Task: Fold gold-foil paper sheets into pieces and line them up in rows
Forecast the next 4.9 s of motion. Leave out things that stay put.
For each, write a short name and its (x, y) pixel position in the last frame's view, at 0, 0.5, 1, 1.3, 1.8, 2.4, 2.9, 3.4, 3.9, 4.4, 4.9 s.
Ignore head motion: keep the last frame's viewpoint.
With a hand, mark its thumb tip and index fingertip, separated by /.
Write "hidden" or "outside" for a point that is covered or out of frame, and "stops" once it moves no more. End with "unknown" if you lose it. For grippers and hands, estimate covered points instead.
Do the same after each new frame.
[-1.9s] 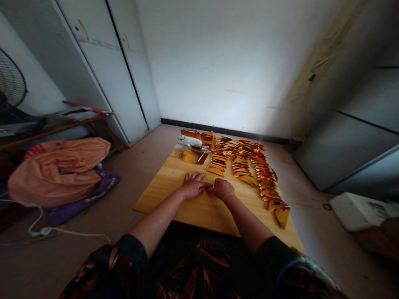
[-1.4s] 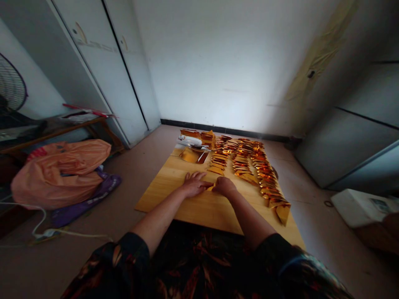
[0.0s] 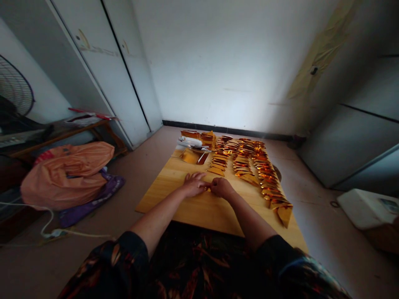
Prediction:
left hand: (205, 189)/(210, 185) (204, 187)/(209, 185) (203, 188)/(201, 180) (203, 188)/(201, 180) (203, 187)/(209, 184) (202, 188)/(209, 185) (203, 187)/(204, 182) (201, 188)/(204, 180) (201, 188)/(203, 180) (202, 187)/(209, 184) (213, 185)/(215, 187)
right hand: (211, 187)/(211, 189) (206, 188)/(211, 187) (206, 189)/(211, 186) (212, 186)/(213, 184) (210, 187)/(213, 185) (205, 188)/(214, 182) (206, 187)/(214, 181) (204, 188)/(213, 180) (206, 187)/(214, 180) (215, 186)/(215, 183) (220, 188)/(219, 189)

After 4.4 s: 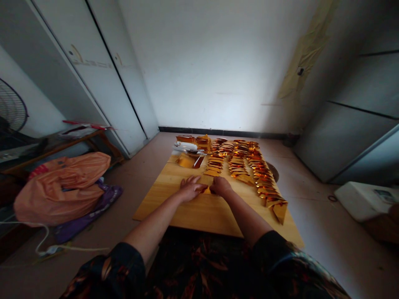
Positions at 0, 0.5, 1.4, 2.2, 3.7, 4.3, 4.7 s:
left hand: (200, 191)/(207, 187) (210, 188)/(212, 190) (211, 195)/(213, 189) (212, 192)/(214, 189) (211, 186)/(204, 173) (212, 187)/(205, 173) (208, 185)/(205, 175)
right hand: (213, 189)/(213, 186) (217, 190)/(217, 192) (218, 194)/(217, 193) (218, 191)/(217, 191) (217, 186)/(218, 189) stops

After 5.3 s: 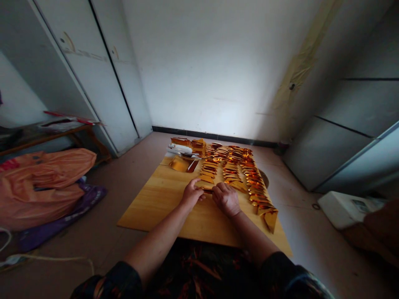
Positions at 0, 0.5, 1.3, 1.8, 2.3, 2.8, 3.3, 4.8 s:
folded gold-foil paper piece: (207, 190) (215, 189) (240, 164) (239, 163) (240, 162) (238, 164) (222, 169) (221, 174)
left hand: (204, 191)/(201, 180) (213, 189)/(210, 178) (222, 195)/(224, 184) (222, 197)/(226, 188) (222, 197)/(226, 190) (221, 182)/(220, 179) (221, 170)/(219, 167) (220, 176)/(217, 168)
right hand: (215, 191)/(214, 193) (222, 186)/(223, 191) (242, 165)/(241, 169) (241, 164)/(240, 167) (241, 164)/(240, 166) (239, 164)/(239, 168) (228, 171)/(230, 176) (224, 175)/(226, 176)

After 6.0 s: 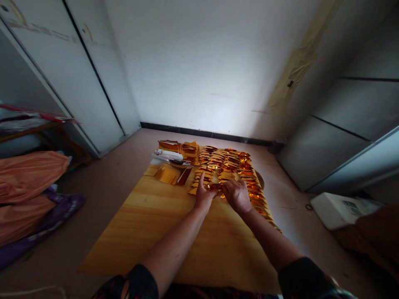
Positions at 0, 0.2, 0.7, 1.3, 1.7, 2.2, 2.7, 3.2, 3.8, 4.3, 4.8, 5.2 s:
folded gold-foil paper piece: (215, 187) (215, 187) (216, 185) (238, 176) (240, 169) (240, 169) (240, 168) (241, 171) (240, 175) (242, 174) (240, 174) (237, 173)
left hand: (219, 190)/(205, 172) (219, 188)/(202, 172) (221, 187)/(203, 175) (219, 193)/(203, 177) (217, 203)/(208, 184) stops
right hand: (224, 184)/(225, 190) (224, 185)/(224, 189) (225, 185)/(225, 188) (236, 177)/(236, 183) (239, 171)/(239, 176) (239, 170)/(239, 174) (240, 170)/(239, 173) (240, 174)/(240, 177) (239, 176)/(241, 181) (239, 175)/(241, 178) (239, 175)/(240, 178) (236, 175)/(235, 176)

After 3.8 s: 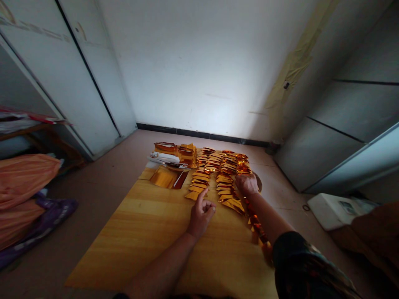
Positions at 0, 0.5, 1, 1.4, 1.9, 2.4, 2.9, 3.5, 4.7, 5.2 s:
left hand: (214, 208)/(206, 188) (213, 207)/(206, 189) (214, 208)/(207, 188) (214, 208)/(207, 189) (214, 208)/(208, 189) (215, 208)/(208, 189) (215, 208)/(208, 189) (215, 210)/(210, 190) (179, 200)/(183, 198) (176, 185)/(174, 186)
right hand: (237, 179)/(239, 183) (237, 177)/(239, 180) (237, 177)/(238, 180) (234, 177)/(233, 178) (232, 175)/(232, 175) (230, 174)/(231, 175) (231, 174)/(230, 176) (229, 171)/(228, 172) (204, 226)/(205, 231) (201, 229)/(201, 232)

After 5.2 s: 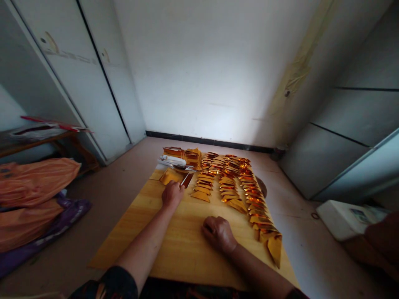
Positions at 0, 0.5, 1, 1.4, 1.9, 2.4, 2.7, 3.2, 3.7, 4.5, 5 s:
gold-foil sheet with white back: (176, 178) (183, 179) (174, 176) (179, 176) (207, 218) (208, 225) (209, 224) (210, 216) (208, 215) stops
left hand: (182, 185)/(181, 187) (181, 183)/(179, 187) (170, 180)/(172, 187) (166, 179)/(166, 185) (197, 202)/(193, 208) (200, 220)/(201, 210) (208, 252)/(213, 234) (205, 218)/(207, 219) (200, 217)/(203, 208) (200, 213)/(202, 209) (199, 213)/(202, 209)
right hand: (206, 227)/(206, 230) (205, 227)/(205, 229) (205, 226)/(205, 229) (206, 225)/(205, 228) (223, 207)/(219, 196) (218, 224)/(214, 223) (217, 224)/(216, 226) (218, 217)/(215, 216) (215, 206)/(214, 208) (215, 204)/(214, 205) (215, 204)/(215, 204)

